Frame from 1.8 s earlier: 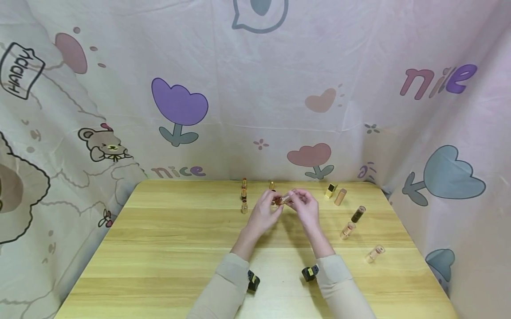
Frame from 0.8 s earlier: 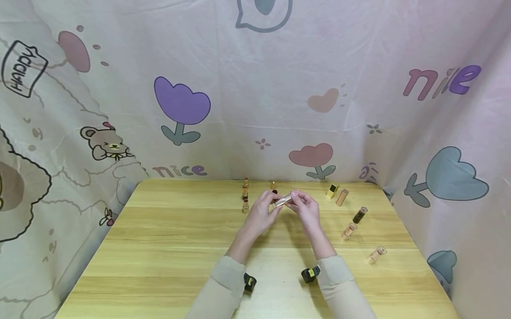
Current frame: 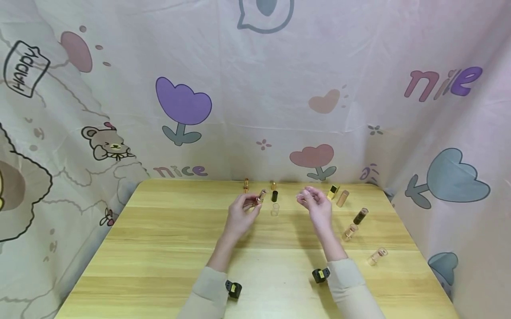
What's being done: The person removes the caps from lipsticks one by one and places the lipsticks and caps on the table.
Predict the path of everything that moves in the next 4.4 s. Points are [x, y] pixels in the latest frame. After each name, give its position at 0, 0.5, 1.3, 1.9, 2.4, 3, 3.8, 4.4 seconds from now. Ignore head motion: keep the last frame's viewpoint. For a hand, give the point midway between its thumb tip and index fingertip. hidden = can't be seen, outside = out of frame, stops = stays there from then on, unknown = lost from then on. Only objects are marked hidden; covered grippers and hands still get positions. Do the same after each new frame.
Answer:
rose-gold lipstick: [259, 198] [252, 204] [244, 215] [246, 221] stops
clear lipstick cap: [303, 195] [291, 201] [279, 218] [277, 224] stops
left hand: [254, 203] [248, 209] [240, 220] [242, 226] stops
right hand: [301, 190] [287, 199] [273, 219] [271, 227] [271, 227] [282, 218] [341, 211] [350, 223]

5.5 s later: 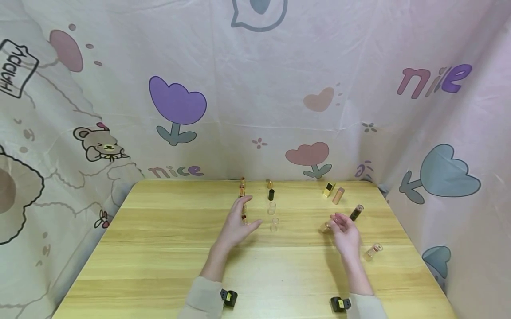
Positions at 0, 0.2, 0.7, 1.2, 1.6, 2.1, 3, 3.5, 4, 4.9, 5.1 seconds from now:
rose-gold lipstick: [325, 227] [317, 225] [297, 220] [286, 217] [283, 217] [281, 216] [279, 217] [276, 217] [263, 217] [248, 233] [245, 235]
clear lipstick cap: [331, 223] [324, 222] [304, 218] [294, 215] [291, 213] [290, 213] [290, 214] [295, 210] [294, 211] [280, 235] [279, 237]
left hand: [251, 210] [257, 209] [271, 208] [280, 213] [280, 216] [280, 220] [278, 220] [271, 222] [260, 223] [243, 238] [241, 242]
right hand: [331, 220] [323, 217] [303, 214] [292, 212] [290, 211] [290, 210] [289, 210] [298, 205] [293, 210] [274, 236] [273, 239]

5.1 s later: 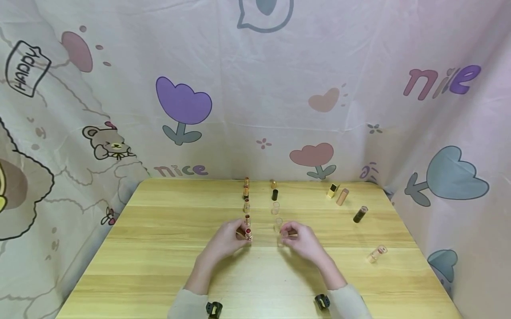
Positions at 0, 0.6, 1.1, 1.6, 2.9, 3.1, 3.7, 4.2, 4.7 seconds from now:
rose-gold lipstick: [376, 255] [376, 255] [376, 255] [376, 255] [376, 255] [376, 254] [366, 254] [350, 244] [334, 230]
clear lipstick cap: [382, 250] [382, 250] [382, 250] [382, 250] [382, 250] [382, 250] [373, 248] [357, 239] [342, 227]
left hand: [244, 242] [240, 244] [240, 246] [240, 246] [240, 246] [240, 246] [240, 246] [242, 241] [245, 225]
right hand: [276, 239] [275, 243] [273, 244] [288, 233] [374, 241] [378, 247] [371, 244] [359, 234] [343, 224]

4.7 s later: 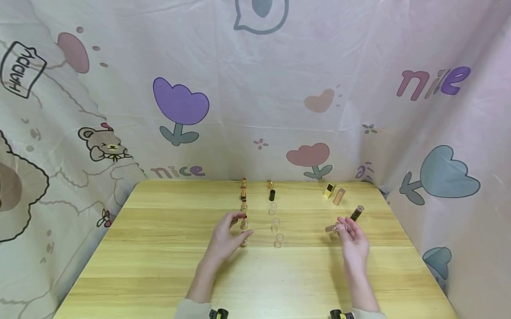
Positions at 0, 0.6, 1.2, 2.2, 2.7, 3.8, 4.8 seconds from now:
rose-gold lipstick: [331, 229] [311, 220] [297, 218] [291, 219] [289, 219] [264, 221] [249, 254]
clear lipstick cap: [339, 226] [319, 218] [305, 216] [299, 217] [298, 217] [306, 223] [289, 251]
left hand: [243, 225] [267, 212] [290, 214] [289, 222] [286, 223] [260, 228] [246, 260]
right hand: [340, 223] [320, 215] [305, 213] [299, 214] [298, 214] [302, 223] [279, 255]

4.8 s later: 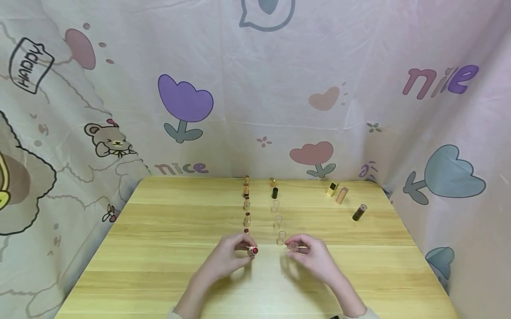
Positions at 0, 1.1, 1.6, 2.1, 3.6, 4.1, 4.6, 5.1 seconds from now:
rose-gold lipstick: [252, 251] [243, 256] stops
clear lipstick cap: [291, 249] [284, 256] stops
black lipstick: [359, 214] [359, 214] [359, 214] [359, 214] [355, 216] [348, 216] [338, 212] [326, 207]
smoky translucent lipstick cap: [363, 208] [363, 208] [363, 208] [363, 208] [361, 209] [354, 211] [344, 210] [334, 205]
left hand: [249, 257] [239, 265] [239, 266] [239, 265] [236, 261] [242, 224] [268, 201] [287, 194]
right hand: [282, 253] [275, 263] [274, 263] [292, 238] [359, 208] [353, 208] [346, 206] [337, 202]

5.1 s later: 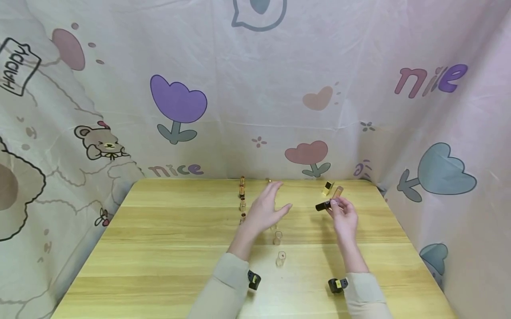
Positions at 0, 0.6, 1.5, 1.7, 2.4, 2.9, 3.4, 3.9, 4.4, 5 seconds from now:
black lipstick: [322, 206] [309, 203] [295, 203] [295, 203] [290, 205] [276, 201] [264, 204] [252, 220] [251, 244] [245, 266]
smoky translucent lipstick cap: [329, 204] [318, 199] [304, 200] [304, 200] [317, 197] [317, 197] [309, 205] [302, 220] [297, 238] [293, 261]
left hand: [282, 194] [296, 196] [294, 206] [293, 207] [284, 210] [271, 207] [260, 211] [250, 226] [248, 250] [240, 276]
right hand: [332, 201] [318, 197] [305, 196] [304, 197] [315, 194] [319, 193] [310, 201] [300, 219] [292, 240] [287, 264]

